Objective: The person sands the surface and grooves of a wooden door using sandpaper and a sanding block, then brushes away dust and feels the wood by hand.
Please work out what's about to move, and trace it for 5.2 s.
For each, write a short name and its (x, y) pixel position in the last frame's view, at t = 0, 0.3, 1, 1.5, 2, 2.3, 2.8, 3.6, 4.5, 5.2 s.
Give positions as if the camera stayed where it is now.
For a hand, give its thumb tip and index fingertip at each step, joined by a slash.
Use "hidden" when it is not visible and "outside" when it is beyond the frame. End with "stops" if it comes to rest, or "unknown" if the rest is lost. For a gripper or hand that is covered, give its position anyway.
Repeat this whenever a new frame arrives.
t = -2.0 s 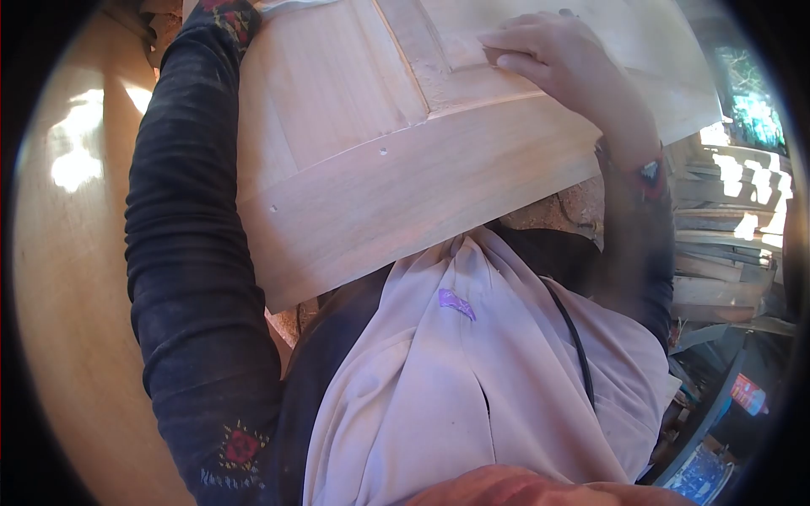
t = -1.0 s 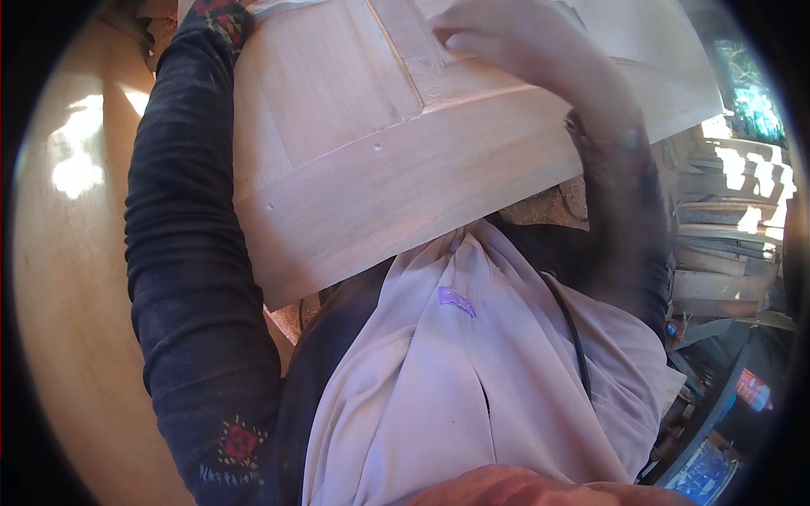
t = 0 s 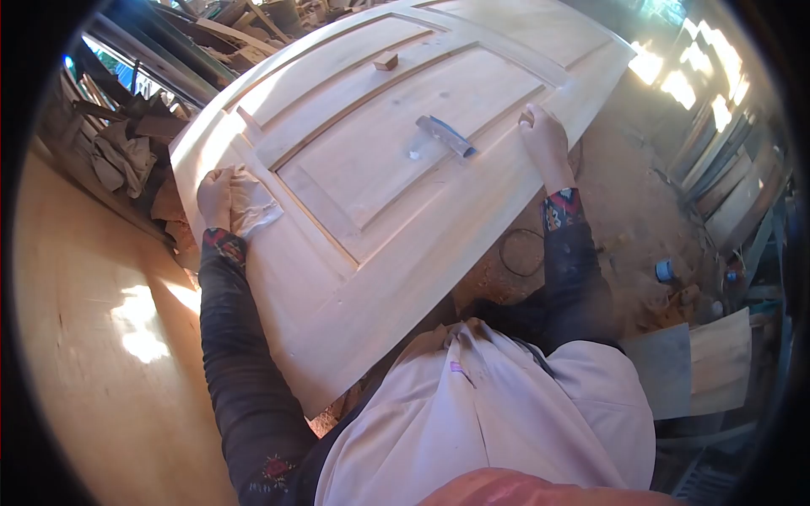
blue-backed sandpaper sheet: (447, 135) (429, 125) (429, 124) (363, 198) (388, 177) (381, 202) (380, 203) (367, 178) (376, 208) (375, 217)
right hand: (525, 115)/(533, 103) (438, 132)/(448, 125) (425, 140)/(438, 130) (366, 221)/(351, 214) (392, 204)/(366, 206) (392, 222)/(366, 223) (388, 212)/(365, 211) (378, 203)/(353, 206) (386, 226)/(362, 229) (388, 225)/(365, 221)

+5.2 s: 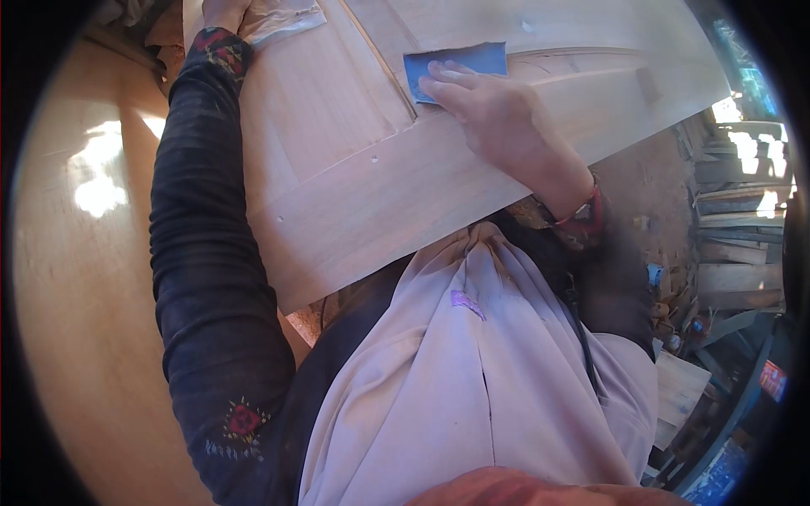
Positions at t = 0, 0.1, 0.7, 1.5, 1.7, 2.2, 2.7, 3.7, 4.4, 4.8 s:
blue-backed sandpaper sheet: (454, 70) (508, 31) (447, 31) (478, 11) (467, 27) (465, 35) (466, 33) (471, 58) (489, 51) (474, 52)
right hand: (476, 86)/(445, 67) (491, 64)/(470, 50) (456, 57)/(426, 47) (464, 2)/outside (439, 25)/(446, 19) (437, 44)/(454, 46) (433, 31)/(456, 31) (454, 47)/(478, 37) (466, 53)/(492, 49) (449, 47)/(477, 41)

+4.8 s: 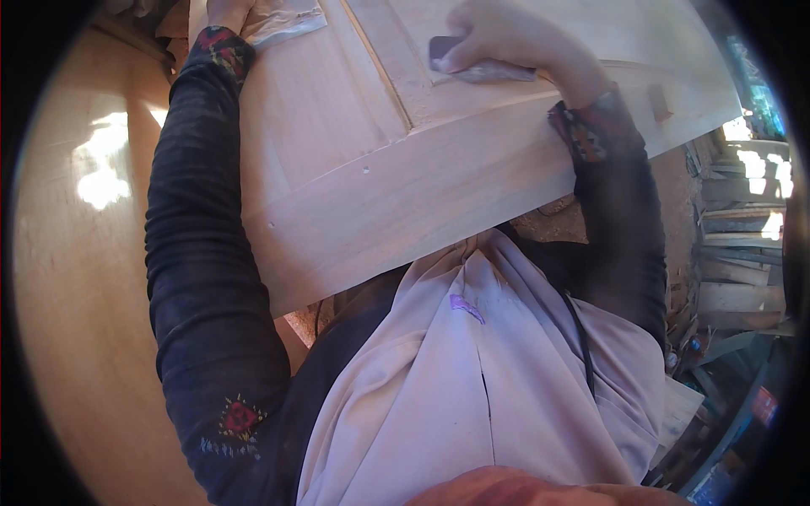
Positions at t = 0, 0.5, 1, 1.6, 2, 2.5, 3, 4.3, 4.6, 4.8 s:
blue-backed sandpaper sheet: (478, 63) (468, 76) (520, 64) (468, 48) (478, 32) (479, 35) (463, 46) (465, 71) (474, 70) (501, 46)
right hand: (452, 57)/(482, 51) (452, 72)/(478, 57) (496, 65)/(523, 53) (440, 38)/(473, 33) (446, 17)/(466, 28) (450, 30)/(474, 43) (432, 35)/(455, 44) (438, 56)/(458, 49) (445, 51)/(461, 48) (452, 33)/(469, 40)

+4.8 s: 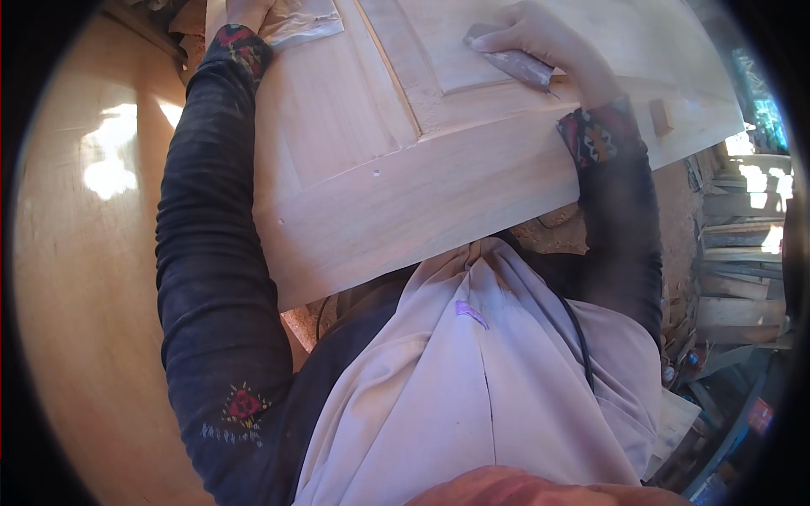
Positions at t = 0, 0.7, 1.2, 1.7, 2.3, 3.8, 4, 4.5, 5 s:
blue-backed sandpaper sheet: (511, 59) (523, 80) (499, 78) (476, 83) (517, 77) (542, 39) (542, 40) (546, 38) (546, 31)
left hand: outside outside outside outside outside (513, 152)/(503, 82) (503, 121)/(493, 48) (444, 7)/outside (444, 14)/outside
right hand: (465, 44)/(481, 52) (500, 76)/(527, 63) (465, 71)/(501, 61) (454, 78)/(488, 68) (484, 72)/(513, 69) (526, 3)/(528, 11) (523, 3)/(523, 10) outside/(521, 7) outside

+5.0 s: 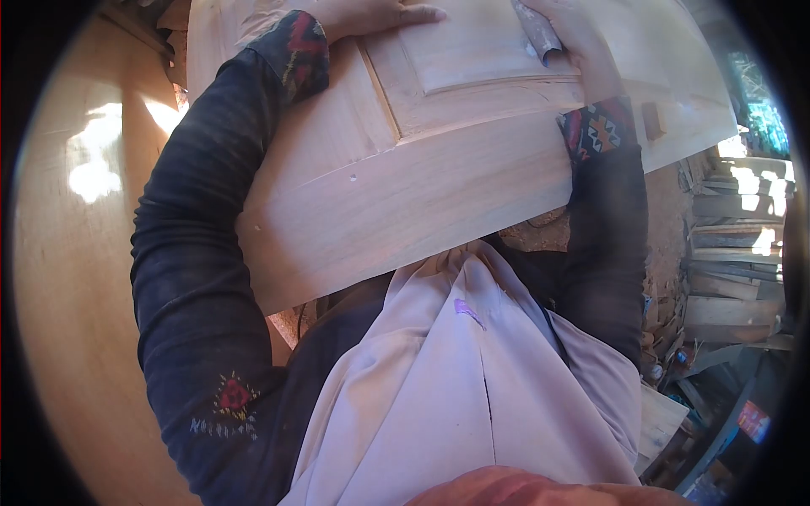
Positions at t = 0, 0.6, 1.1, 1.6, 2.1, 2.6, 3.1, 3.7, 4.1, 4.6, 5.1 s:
blue-backed sandpaper sheet: (538, 30) (577, 43) (522, 67) (515, 80) (531, 72) (532, 57) (520, 74) (530, 71) (538, 70) (520, 61) (494, 58)
left hand: (431, 11)/outside (504, 99)/(521, 54) outside outside outside outside outside outside stops
right hand: outside outside/(566, 18) (497, 39)/(510, 47) (490, 57)/(506, 59) (482, 54)/(497, 57) (508, 40)/(527, 52) (509, 60)/(507, 54) (502, 51)/(522, 57) (502, 57)/(514, 59) (499, 40)/(502, 35) (459, 40)/(479, 43)

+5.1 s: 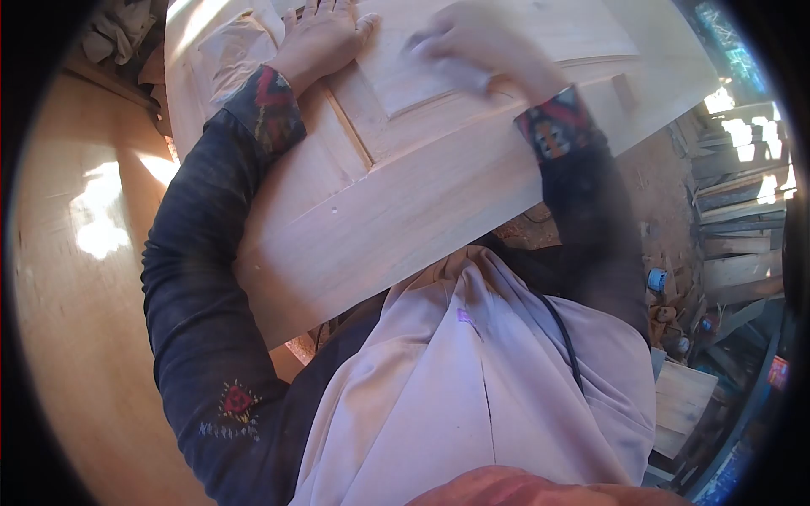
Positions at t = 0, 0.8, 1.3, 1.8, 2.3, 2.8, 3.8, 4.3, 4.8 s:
blue-backed sandpaper sheet: (451, 67) (427, 84) (473, 43) (477, 41) (474, 41) outside outside outside outside
left hand: (368, 18)/outside (370, 18)/outside (376, 22)/(358, 11) (374, 20)/(353, 11) (340, 7)/outside (451, 111)/(465, 59) (440, 110)/(459, 52) stops
right hand: (413, 57)/(434, 56) (398, 64)/(421, 58) (453, 24)/(473, 25) (456, 16)/(482, 19) (453, 19)/(478, 27) outside outside outside outside

